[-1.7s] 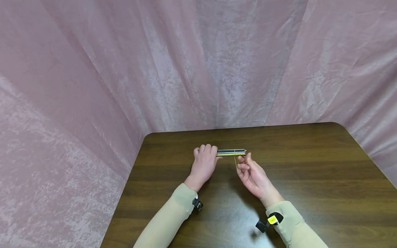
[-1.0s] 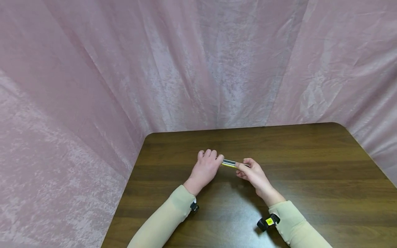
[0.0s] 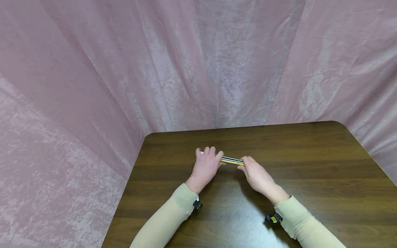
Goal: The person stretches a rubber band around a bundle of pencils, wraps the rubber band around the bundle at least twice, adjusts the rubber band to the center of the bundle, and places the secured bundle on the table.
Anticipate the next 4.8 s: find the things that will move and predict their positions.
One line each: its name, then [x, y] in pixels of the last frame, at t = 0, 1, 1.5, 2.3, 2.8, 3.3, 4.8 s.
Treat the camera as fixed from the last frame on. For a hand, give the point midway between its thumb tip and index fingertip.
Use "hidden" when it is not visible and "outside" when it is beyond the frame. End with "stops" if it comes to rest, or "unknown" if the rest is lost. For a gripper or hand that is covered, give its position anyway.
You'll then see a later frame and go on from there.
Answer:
bundle of pencils: [225, 159] [230, 160] [231, 163] stops
yellow rubber band: [239, 162] [242, 160] hidden hidden [240, 165] [239, 165] [230, 165]

